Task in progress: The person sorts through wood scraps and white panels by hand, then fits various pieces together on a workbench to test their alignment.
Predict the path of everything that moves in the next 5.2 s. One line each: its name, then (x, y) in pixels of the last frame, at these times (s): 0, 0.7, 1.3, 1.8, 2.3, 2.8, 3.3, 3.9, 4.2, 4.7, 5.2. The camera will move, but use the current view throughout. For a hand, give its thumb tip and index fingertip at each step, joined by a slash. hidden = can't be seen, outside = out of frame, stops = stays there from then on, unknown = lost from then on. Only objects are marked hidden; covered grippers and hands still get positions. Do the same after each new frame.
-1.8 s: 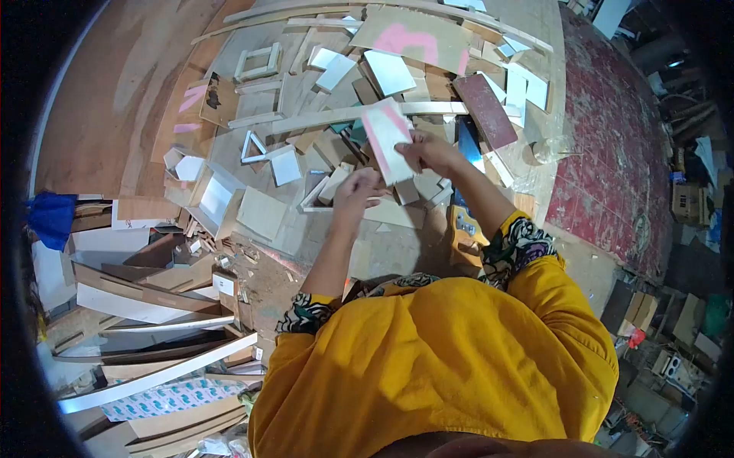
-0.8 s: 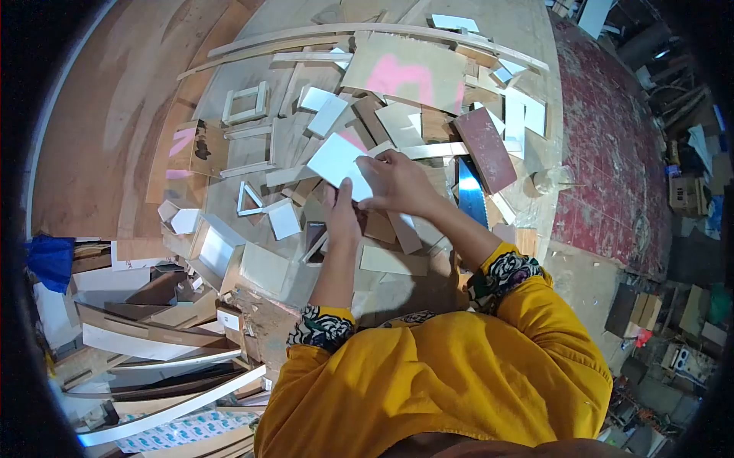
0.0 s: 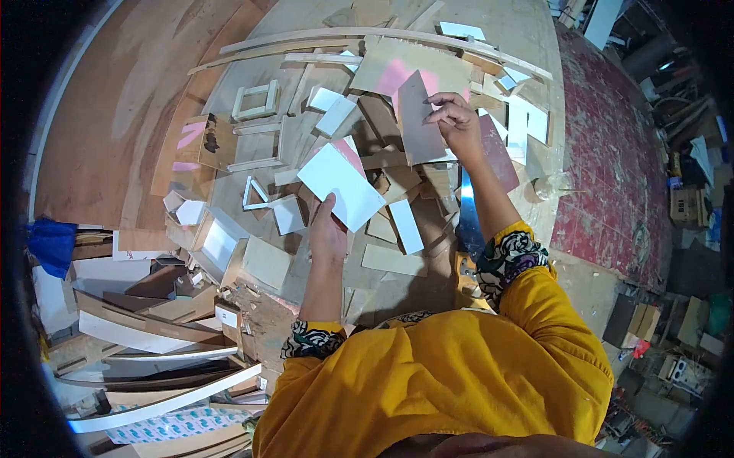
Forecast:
pink-striped plywood piece: (346, 152) (349, 158) (363, 168) (321, 170) (327, 194) (401, 222) (354, 276) (273, 314) (305, 274) (340, 222) (334, 213)
wide white panel: (341, 187) (344, 189) (355, 195) (318, 202) (322, 228) (346, 266) (330, 296) (259, 333) (285, 287) (322, 219) (315, 207)
mauve-backed plywood piece: (420, 118) (378, 133) stops
large pink-sprayed board: (412, 68) (412, 74) (429, 59) stops
maroon sanding board: (499, 155) (499, 155) (499, 155) (499, 155) (499, 155) (499, 155) (499, 155) (499, 155) (490, 158) (517, 122) (496, 83)
left hand: (330, 195)/(327, 178) (332, 198)/(330, 184) (342, 206)/(341, 192) (306, 211)/(304, 197) (310, 234)/(312, 219) (328, 265)/(334, 247) (349, 284)/(342, 265) (264, 321)/(265, 307) (296, 281)/(296, 264) (333, 228)/(328, 214) (327, 218)/(322, 203)
right hand: (434, 122)/(429, 120) (430, 114)/(434, 91) (435, 116)/(449, 107) (413, 138)/(402, 114) (386, 178)/(385, 169) (418, 220)/(416, 229) (373, 265)/(383, 263) (457, 226)/(458, 214) (474, 179)/(498, 145) (508, 128)/(512, 112) (409, 116)/(389, 103)

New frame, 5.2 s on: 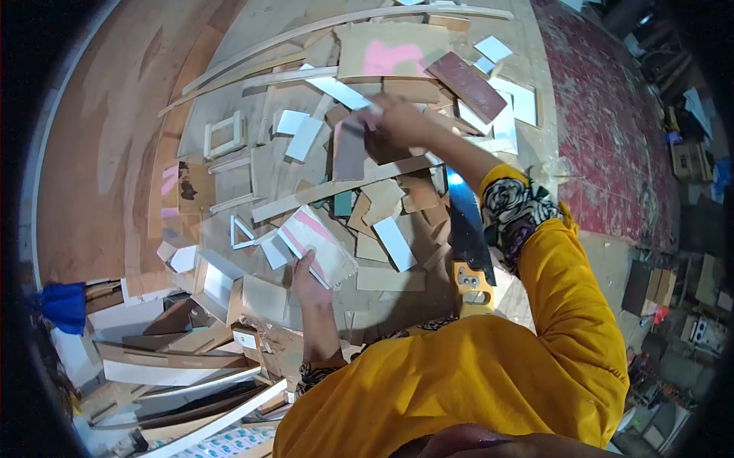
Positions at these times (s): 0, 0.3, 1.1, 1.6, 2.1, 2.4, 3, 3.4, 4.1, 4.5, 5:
pink-striped plywood piece: (318, 245) (300, 257) (317, 242) (319, 242) (321, 244) (316, 250) (322, 246) (323, 227) (303, 244) (310, 288) (285, 341)
wide white panel: (294, 247) (277, 261) (294, 243) (296, 243) (296, 245) (292, 252) (297, 246) (298, 227) (278, 252) (286, 296) (269, 352)
mauve-backed plywood piece: (349, 149) (359, 130) (395, 126) (395, 126) (384, 122) (417, 77) (433, 75) stops
large pink-sprayed board: (392, 52) (392, 52) (395, 36) (399, 25) (398, 38) stops
long white-faced plywood panel: (385, 113) (385, 113) (385, 113) (385, 113) (385, 113) (385, 113) (376, 111) (392, 73) (396, 108) (405, 107) (405, 107)
left hand: (310, 253)/(304, 236) (295, 266)/(291, 248) (310, 249)/(305, 233) (313, 250)/(307, 235) (312, 252)/(310, 237) (310, 257)/(306, 239) (313, 255)/(309, 238) (317, 234)/(314, 219) (298, 254)/(293, 235) (303, 296)/(297, 274) (280, 349)/(275, 331)
right hand: (381, 125)/(356, 115) (375, 122)/(356, 118) (427, 73)/(410, 55) (433, 52)/(418, 39) (416, 114)/(389, 100) (436, 85)/(436, 87) (399, 105)/(380, 92) (398, 72)/(396, 70) (430, 106)/(426, 98) (420, 205)/(417, 174) (447, 189)/(444, 169)

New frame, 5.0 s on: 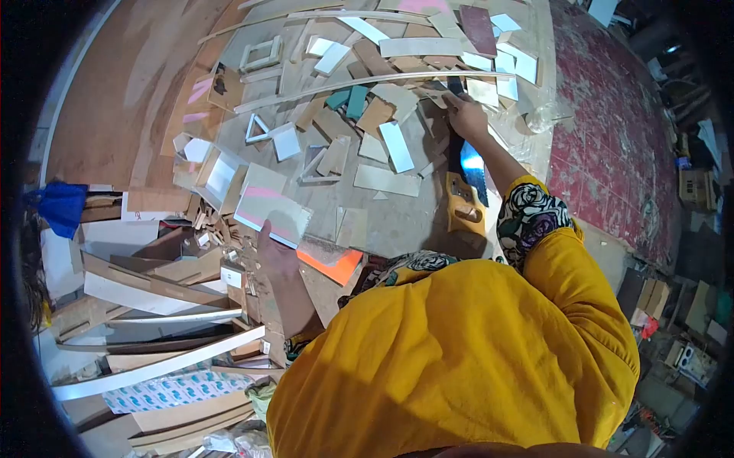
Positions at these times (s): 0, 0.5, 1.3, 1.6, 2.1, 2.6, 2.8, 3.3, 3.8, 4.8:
pink-striped plywood piece: (274, 214) (277, 240) (309, 235) (314, 226) (316, 217) (310, 217) (314, 223) stops
wide white panel: (255, 226) (261, 252) (295, 242) (301, 231) (297, 215) (292, 216) (298, 228) stops
small thin plywood piece: (353, 227) (353, 227) (361, 217) (364, 216) (369, 196) (379, 183) (366, 190) (357, 185) (348, 212) (256, 188)
narrow thin plywood piece: (341, 223) (341, 223) (362, 228) (364, 227) (364, 204) (373, 189) (359, 201) (349, 208) (351, 228) (248, 187)
left hand: (266, 223)/(266, 210) (271, 253)/(263, 240) (301, 245)/(296, 233) (303, 235)/(300, 224) (307, 226)/(291, 211) (313, 222)/(287, 210) (360, 208)/(361, 204) (345, 205)/(356, 205) (329, 214)/(336, 203) (256, 202)/(254, 198)
right hand: (448, 108)/(447, 93) (398, 194)/(391, 176) (375, 224)/(361, 201) (377, 220)/(364, 198) (372, 201)/(378, 193) (379, 190)/(387, 188) (367, 199)/(378, 192) (363, 197)/(368, 185) (365, 216)/(348, 207) (383, 197)/(379, 178)

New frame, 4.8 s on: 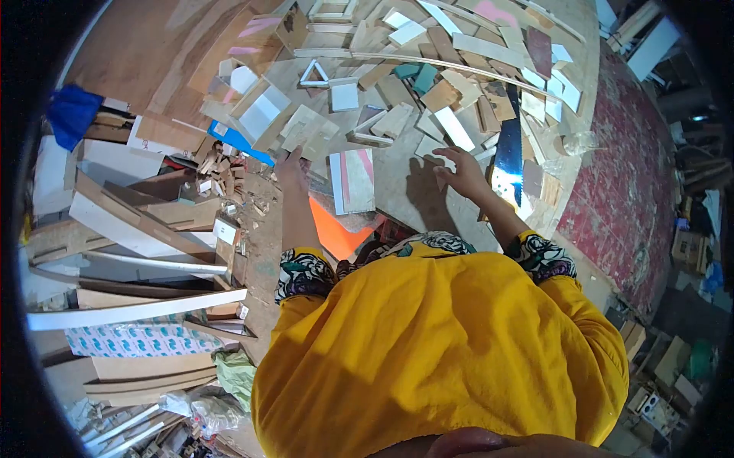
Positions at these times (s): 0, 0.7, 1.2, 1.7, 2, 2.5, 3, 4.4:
yellow-handled hand saw: (508, 155) (512, 155) (510, 161) (497, 146) stops
beige plywood rectangle: hidden (518, 218) (518, 218) (518, 218) (518, 218) (498, 226) (496, 223) (374, 174)
left hand: (298, 145)/(295, 141) (376, 145)/(376, 119) (437, 187)/(438, 183) (461, 209)/(457, 211) (464, 221)/(459, 220) (479, 230)/(478, 220) (466, 222)/(479, 197) (360, 177)/(347, 152)
right hand: (436, 170)/(436, 152) (497, 178)/(499, 166) (486, 219)/(490, 208) (483, 187)/(484, 178) (524, 209)/(532, 192) (518, 227)/(519, 211) (515, 224)/(515, 218) (476, 199)/(483, 183)

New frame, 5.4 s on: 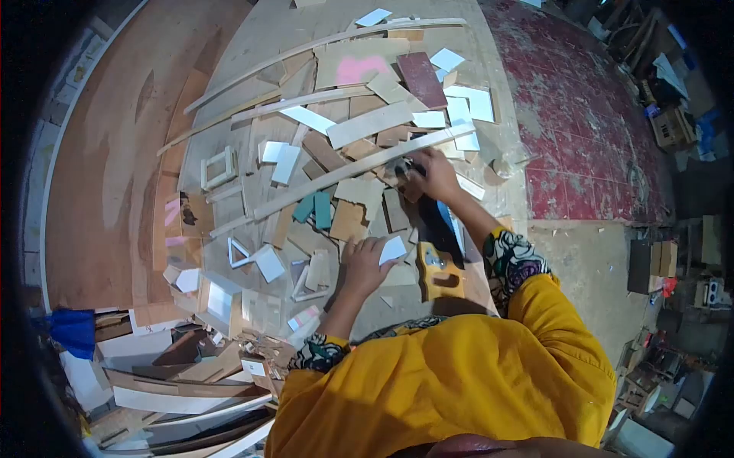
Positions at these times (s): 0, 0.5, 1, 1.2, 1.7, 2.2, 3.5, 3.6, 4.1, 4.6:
mauve-backed plywood piece: (393, 93) (393, 93) (393, 93) (393, 93) (397, 93) (397, 98) (404, 196) (397, 190) (394, 189) (417, 146)
long white-faced plywood panel: (369, 124) (356, 123) (381, 142) (386, 157) (373, 160) (373, 160) (373, 160) (373, 160) (365, 169) (388, 128)
small white-faced rectangular block: (388, 250) (337, 192) (333, 195) (334, 179) (336, 204) (346, 203) (383, 247) (383, 246) (385, 246) (384, 264)
left hand: (393, 261)/(385, 238) (334, 191)/(335, 184) (334, 187)/(338, 185) (339, 181)/(337, 178) (330, 192)/(338, 190) (339, 195)/(339, 186) (381, 248)/(361, 216) (381, 247)/(361, 216) (382, 251)/(361, 218) (378, 267)/(364, 237)
right hand: (413, 174)/(412, 156) (385, 127)/(383, 116) (407, 157)/(402, 149) (414, 177)/(408, 166) (418, 109)/(425, 104) (416, 115)/(418, 111) (402, 178)/(411, 157) (396, 211)/(412, 177) (402, 223)/(403, 180) (422, 153)/(426, 128)

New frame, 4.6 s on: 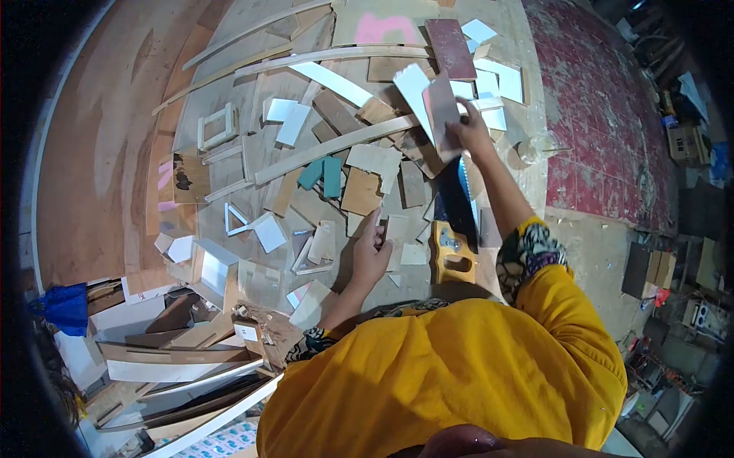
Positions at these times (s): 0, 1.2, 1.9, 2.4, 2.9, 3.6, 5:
mauve-backed plywood piece: (443, 117) (439, 87) stops
long pale wooden strip: (350, 140) (350, 140) (350, 140) (366, 114) (379, 113) stops
long white-faced plywood panel: (416, 94) (411, 75) stops
light wooden plank: (337, 114) (345, 96) (377, 146) (310, 192) (308, 189) (352, 178) (372, 198)
darker wooden slat: (325, 133) (325, 133) (325, 133) (329, 141) (331, 141) (376, 154) (411, 173)
left hand: (389, 244)/(376, 210) (394, 239)/(391, 214) (377, 180)/(365, 165) (297, 185)/(312, 179) (287, 185)/(307, 170) (327, 172)/(353, 158) (355, 190)/(373, 180)
right hand: (447, 125)/(454, 98) (352, 111)/(349, 107) (405, 151)/(388, 157) (330, 142)/(336, 143) (335, 163)/(348, 143) (386, 166)/(380, 161) (426, 182)/(423, 174)

